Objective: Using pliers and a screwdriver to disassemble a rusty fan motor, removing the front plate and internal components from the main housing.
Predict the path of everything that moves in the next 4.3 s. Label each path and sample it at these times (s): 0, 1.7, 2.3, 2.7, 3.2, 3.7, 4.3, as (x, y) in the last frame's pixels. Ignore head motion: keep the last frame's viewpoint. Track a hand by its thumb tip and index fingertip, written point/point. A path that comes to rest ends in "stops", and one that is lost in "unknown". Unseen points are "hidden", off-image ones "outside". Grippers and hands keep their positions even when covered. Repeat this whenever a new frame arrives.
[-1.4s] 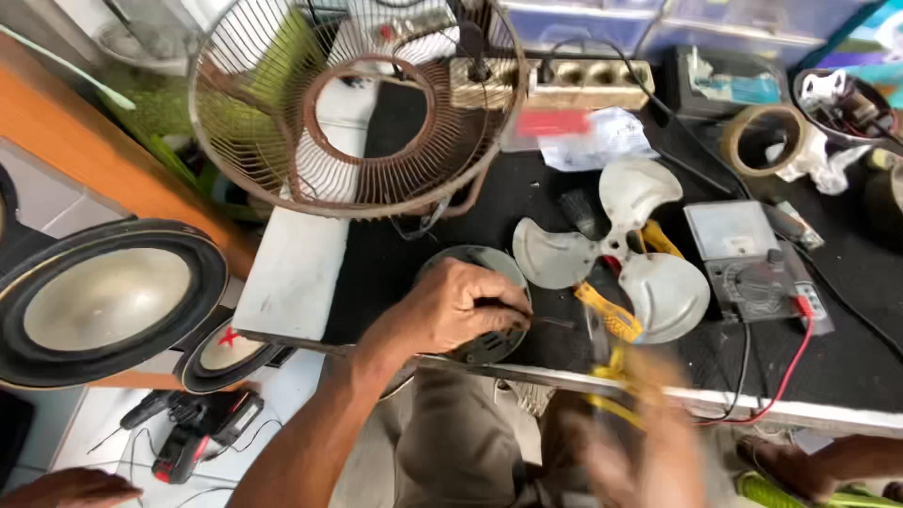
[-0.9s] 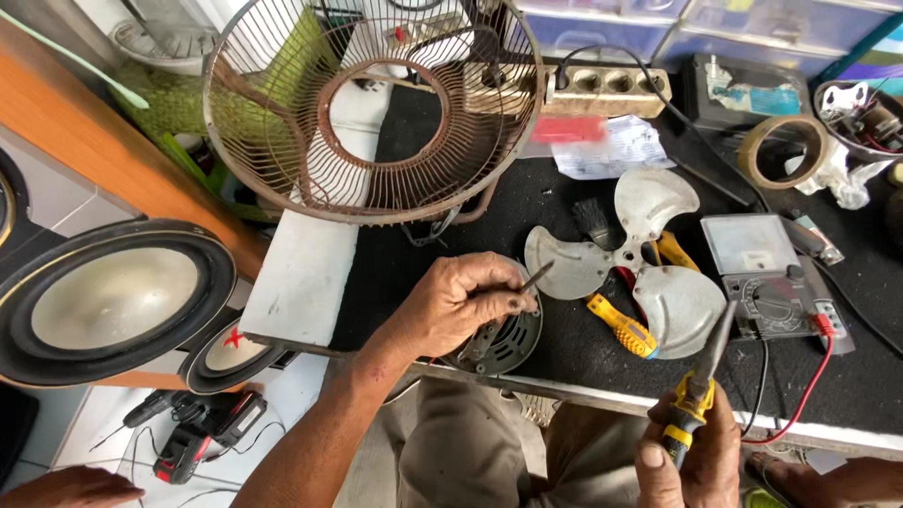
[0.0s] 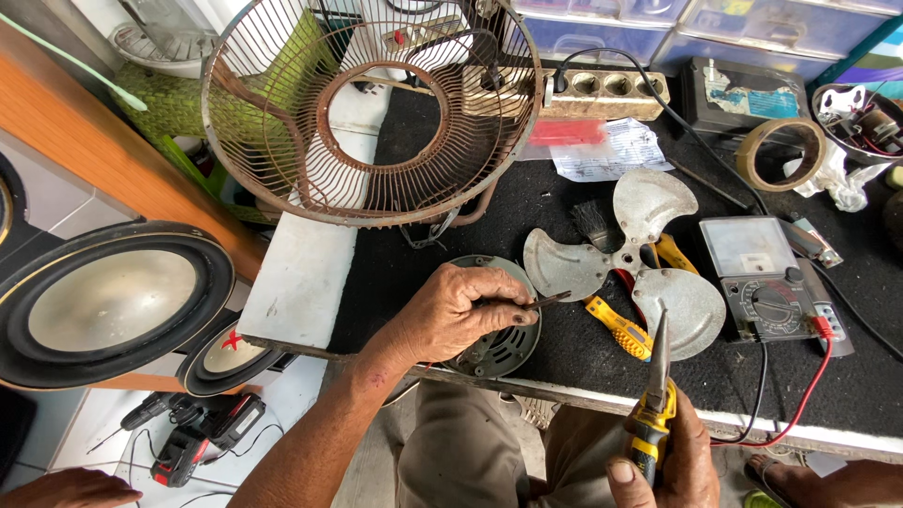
yellow and black needle-nose pliers: (653, 405) (774, 469) (689, 427) (657, 421) (622, 388) (607, 374) (748, 426)
long thin metal bolt: (545, 301) (545, 318) (545, 306) (551, 308) (544, 326) (547, 335) (527, 295)
left hand: (530, 321)/(529, 307) (527, 321)/(529, 309) (528, 322)/(534, 310) (532, 323)/(537, 312) (531, 333)/(542, 322) (532, 329)/(538, 322) (521, 312)/(526, 305)
right hand: (617, 463)/(671, 387) (763, 447)/(726, 444) (643, 483)/(675, 417) (619, 483)/(682, 404) (601, 456)/(663, 377) (540, 369)/(584, 323) (698, 485)/(758, 407)

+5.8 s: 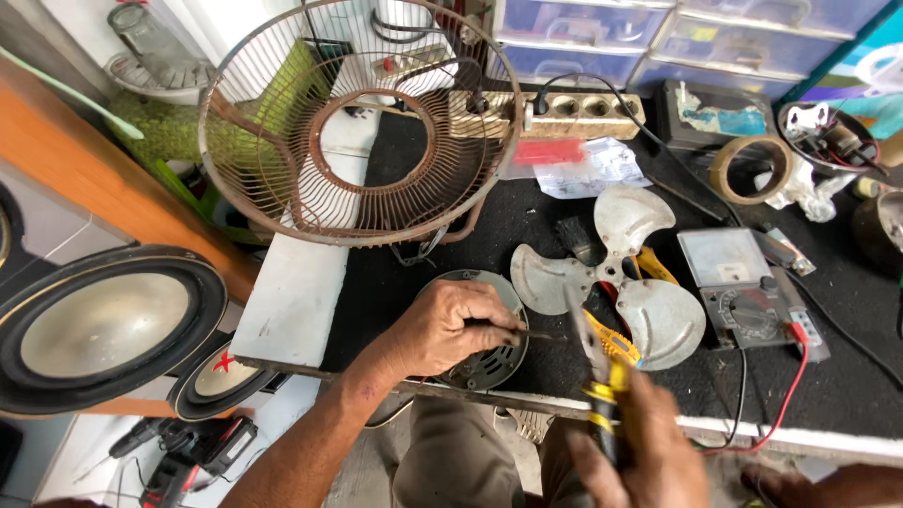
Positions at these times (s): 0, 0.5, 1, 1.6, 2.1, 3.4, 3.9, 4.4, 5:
yellow and black needle-nose pliers: (604, 377) (595, 391) (693, 448) (682, 435) (646, 422) (757, 366) (691, 323) (641, 342) (689, 281)
long thin metal bolt: (536, 334) (530, 345) (538, 350) (513, 292) (521, 296) (546, 302) (518, 278) (517, 284) (531, 282)
left hand: (520, 350)/(524, 337) (520, 345)/(516, 339) (516, 338)/(524, 332) (511, 317)/(513, 310) (515, 320)/(514, 312) (524, 330)/(517, 317) (508, 308)/(500, 311) (510, 314)/(500, 309) (519, 316)/(508, 303)
right hand: (589, 454)/(637, 370) (621, 429)/(630, 370) (646, 433)/(680, 401) (652, 486)/(691, 422) (618, 480)/(660, 408) (657, 378)/(672, 373) (669, 388)/(692, 320) (624, 403)/(648, 326) (659, 325)/(660, 270)

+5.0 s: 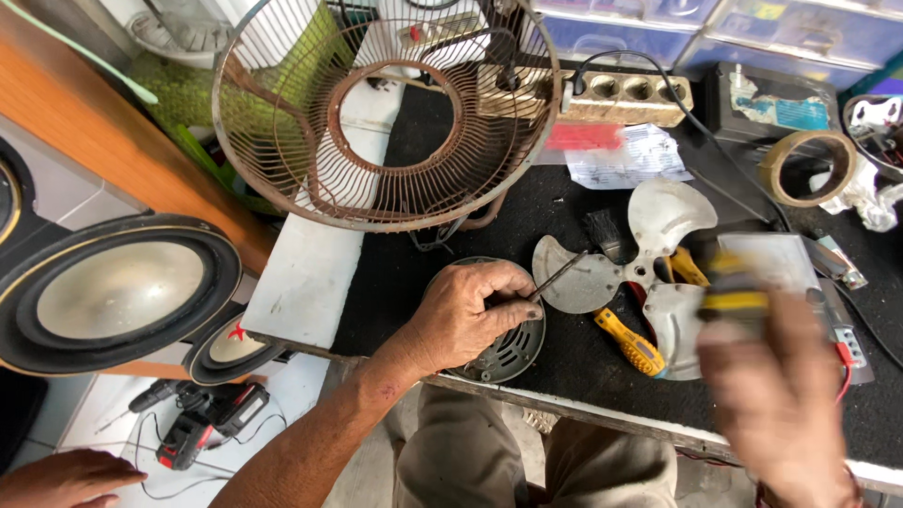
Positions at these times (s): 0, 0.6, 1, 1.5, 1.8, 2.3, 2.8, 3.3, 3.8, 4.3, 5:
yellow and black needle-nose pliers: (734, 289) (687, 324) (635, 323) (758, 238) (800, 327) (731, 417) (716, 455) (714, 336) (664, 331) stops
yellow-handled screwdriver: (622, 336) (622, 336) (622, 336) (622, 336) (622, 336) (622, 336) (622, 336) (622, 336) (623, 325) (579, 500) (558, 499)
long thin metal bolt: (556, 277) (530, 261) (541, 269) (548, 269) (534, 272) (545, 284) (512, 264) (562, 383) (475, 409) (456, 382) (457, 378)
left hand: (540, 311)/(530, 297) (526, 297)/(516, 293) (533, 303)/(519, 297) (537, 306)/(527, 297) (530, 305)/(527, 295) (534, 312)/(531, 295) (509, 304)/(519, 280) (554, 434)/(579, 416) (471, 446)/(498, 429) (452, 380)/(482, 374) (455, 389)/(493, 395)
right hand: (695, 335)/(701, 274) (666, 396)/(700, 320) (636, 393)/(659, 311) (726, 304)/(743, 251) (768, 396)/(812, 304) (695, 481)/(747, 404) (684, 500)/(714, 420) (649, 335)/(685, 290) (619, 363)/(639, 332) outside/(588, 470) outside/(551, 475)

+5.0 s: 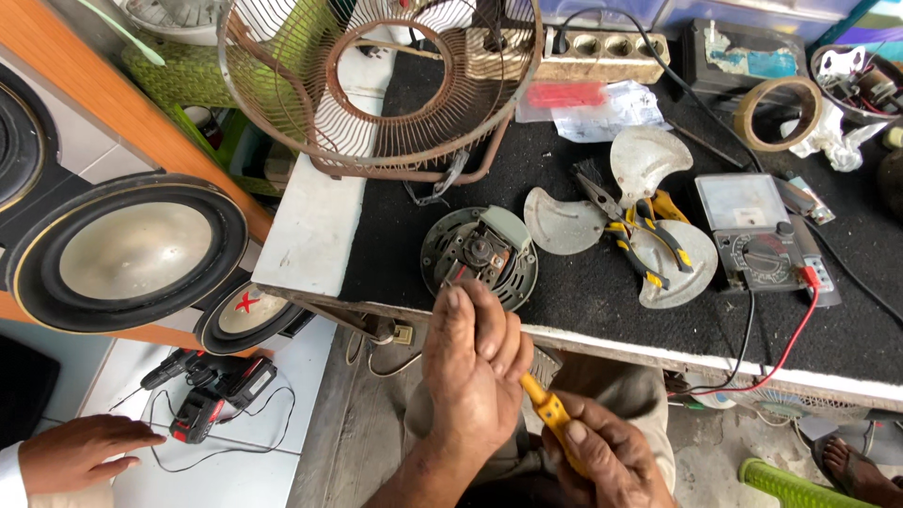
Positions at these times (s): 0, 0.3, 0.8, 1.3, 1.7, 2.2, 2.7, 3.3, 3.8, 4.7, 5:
yellow-handled screwdriver: (550, 412) (542, 401) (648, 360) (519, 173) (525, 180) (503, 212) (510, 223) (516, 233) (511, 240) (517, 227) (517, 231)
left hand: (453, 296)/(487, 301) (459, 304)/(490, 320) (485, 318)/(501, 284) (512, 237)/(512, 225) (510, 242)/(510, 235) (509, 250)/(510, 253) (506, 247)/(512, 252) (520, 254)/(512, 251) (503, 252)/(511, 254) (518, 256)/(513, 259) (527, 265)/(518, 251)
right hand: (572, 430)/(544, 395) (547, 428)/(542, 383) (687, 365)/(709, 329) (500, 151)/(515, 132) (505, 165)/(521, 145) (513, 134)/(496, 149) (484, 165)/(472, 204) (535, 230)/(529, 241) (485, 233)/(542, 210) (526, 234)/(510, 220) (493, 207)/(563, 190)

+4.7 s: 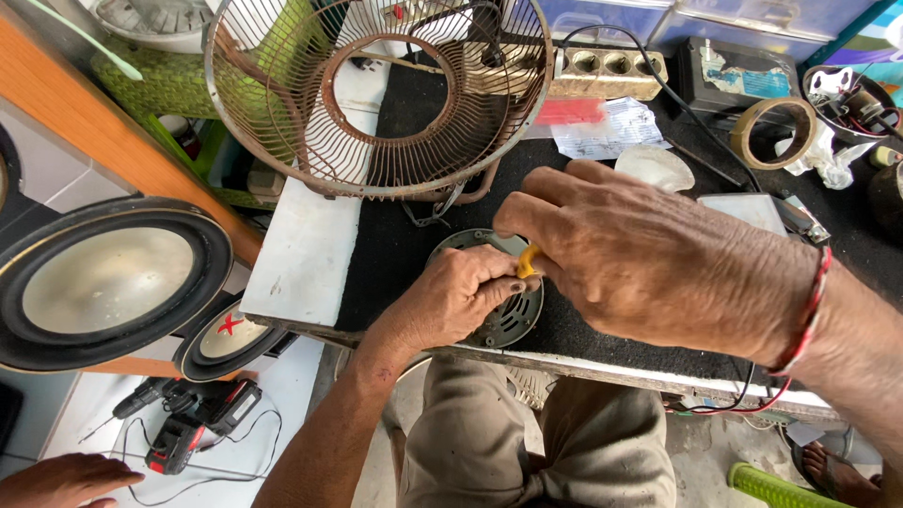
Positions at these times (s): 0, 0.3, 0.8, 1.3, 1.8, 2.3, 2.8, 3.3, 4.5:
left hand: (524, 285)/(518, 287) (533, 294)/(523, 278) (523, 286)/(524, 274) (528, 288)/(519, 281) (530, 292)/(519, 284) (522, 291)/(517, 278) (512, 327)/(498, 267) (504, 305)/(475, 267) (464, 269)/(492, 269)
right hand: (539, 268)/(521, 254) (505, 241)/(575, 222) (499, 241)/(577, 217) (518, 247)/(553, 237) (536, 261)/(535, 267) (508, 268)/(533, 230) (504, 247)/(551, 231) (511, 276)/(529, 236) (529, 250)/(506, 218)

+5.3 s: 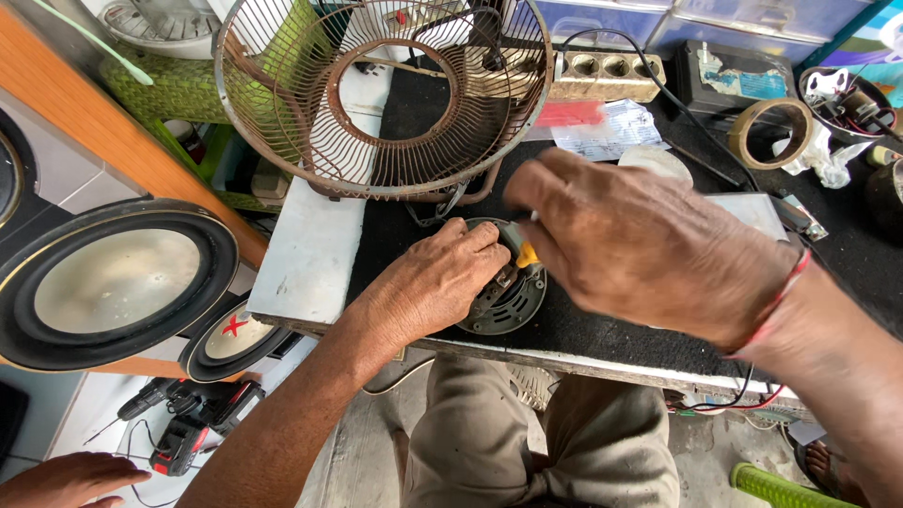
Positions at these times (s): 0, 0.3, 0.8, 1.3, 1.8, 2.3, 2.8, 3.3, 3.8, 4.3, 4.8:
yellow-handled screwdriver: (528, 254) (531, 252) (535, 247) (532, 247) (531, 247) (536, 229) (535, 241) (547, 239) (539, 240) (547, 232) (651, 245)
left hand: (466, 267)/(493, 270) (469, 266)/(494, 270) (469, 264)/(493, 269) (463, 265)/(506, 256) (492, 274)/(491, 270) (488, 266)/(506, 261) (483, 263)/(498, 267) (483, 261)/(496, 267) (487, 263)/(495, 268) (493, 266)/(498, 266) (485, 254)/(492, 277)
right hand: (528, 232)/(533, 211) (543, 233)/(531, 220) (539, 225)/(542, 209) (522, 227)/(538, 203) (525, 225)/(538, 193) (526, 231)/(524, 202) (523, 227)/(562, 205) (544, 252)/(554, 235) (533, 222)/(573, 200) (547, 248)/(529, 218) (653, 246)/(666, 194)

